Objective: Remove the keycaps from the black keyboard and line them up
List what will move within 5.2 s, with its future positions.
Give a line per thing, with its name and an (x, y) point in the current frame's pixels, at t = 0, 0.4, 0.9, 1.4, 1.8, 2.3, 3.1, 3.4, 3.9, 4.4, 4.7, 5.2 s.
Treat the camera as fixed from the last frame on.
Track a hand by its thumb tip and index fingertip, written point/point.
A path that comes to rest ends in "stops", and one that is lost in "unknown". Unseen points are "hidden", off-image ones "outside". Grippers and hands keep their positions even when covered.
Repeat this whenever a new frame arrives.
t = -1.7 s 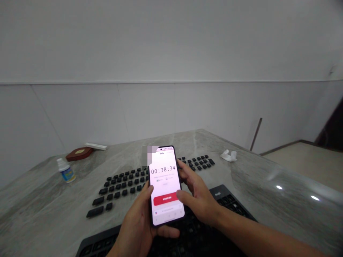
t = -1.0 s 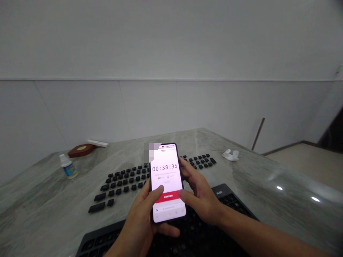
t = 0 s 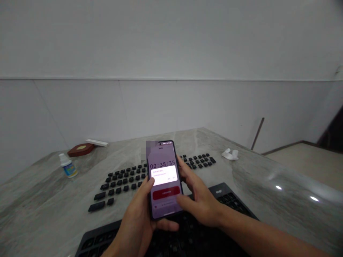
black smartphone: (165, 179) (167, 181) (167, 181) (166, 180) (168, 182) (171, 184) (175, 189) (175, 190) (174, 189) stops
left hand: (157, 179)/(163, 173) (156, 180)/(168, 176) (159, 178)/(171, 177) (156, 181)/(169, 178) (157, 180)/(170, 177) (161, 182)/(170, 176) (164, 186)/(170, 182) (162, 186)/(169, 183) (162, 185)/(170, 182) (161, 186)/(171, 184) (160, 184)/(170, 182) (161, 184)/(166, 178)
right hand: (178, 196)/(175, 155) (178, 179)/(176, 155) (178, 180)/(175, 156) (182, 207)/(173, 157) (179, 190)/(175, 155) (171, 187)/(176, 157) (183, 169)/(180, 158) (183, 168)/(181, 159) (183, 171)/(181, 157) (182, 175)/(180, 154) (179, 193)/(179, 151) (184, 191)/(181, 152)

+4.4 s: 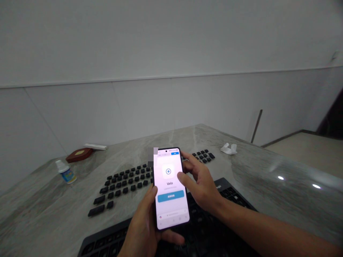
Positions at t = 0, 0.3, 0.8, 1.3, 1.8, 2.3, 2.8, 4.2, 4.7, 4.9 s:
left hand: (158, 187)/(169, 183) (157, 185)/(168, 182) (158, 184)/(164, 178) (158, 185)/(163, 178) (158, 186)/(164, 179) stops
right hand: (179, 174)/(176, 152) (176, 192)/(175, 150) (181, 191)/(176, 151) (181, 183)/(178, 150) stops

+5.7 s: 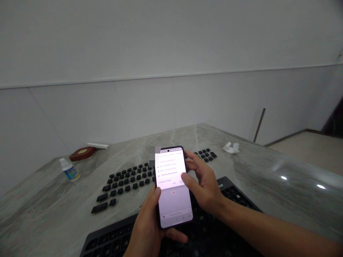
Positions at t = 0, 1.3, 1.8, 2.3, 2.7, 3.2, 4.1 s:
right hand: (183, 174)/(181, 151) (182, 175)/(180, 152) (179, 182)/(179, 152) (178, 182)/(179, 152) (181, 185)/(179, 151) (179, 191)/(177, 150) (181, 188)/(179, 150)

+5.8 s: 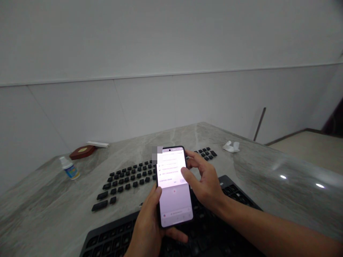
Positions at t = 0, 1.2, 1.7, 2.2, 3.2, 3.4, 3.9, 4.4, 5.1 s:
right hand: (184, 169)/(181, 152) (184, 167)/(182, 153) (184, 166)/(181, 153) (183, 166)/(181, 153) (184, 167)/(181, 153) (184, 166)/(181, 153) (185, 172)/(181, 154) (184, 180)/(180, 152) (183, 179)/(180, 152)

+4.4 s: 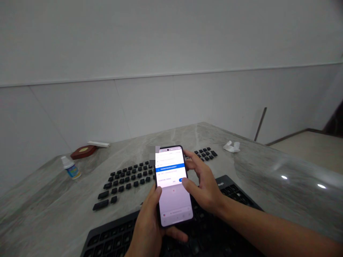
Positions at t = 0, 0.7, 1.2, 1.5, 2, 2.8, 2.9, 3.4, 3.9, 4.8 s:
right hand: (184, 179)/(180, 152) (183, 178)/(180, 151) (181, 163)/(180, 157) (183, 170)/(180, 154) (183, 171)/(180, 154) (184, 173)/(181, 154) (184, 176)/(180, 154) (184, 178)/(181, 152) (184, 178)/(181, 152) (180, 184)/(178, 149)

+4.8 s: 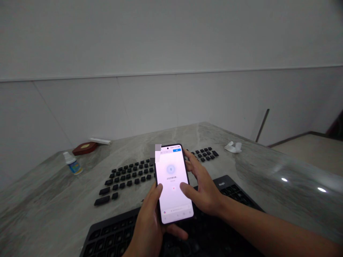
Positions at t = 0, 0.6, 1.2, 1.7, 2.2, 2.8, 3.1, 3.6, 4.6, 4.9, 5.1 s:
right hand: (182, 183)/(181, 148) (181, 184)/(181, 149) (182, 184)/(181, 149) (180, 186)/(180, 149) (178, 186)/(180, 149) stops

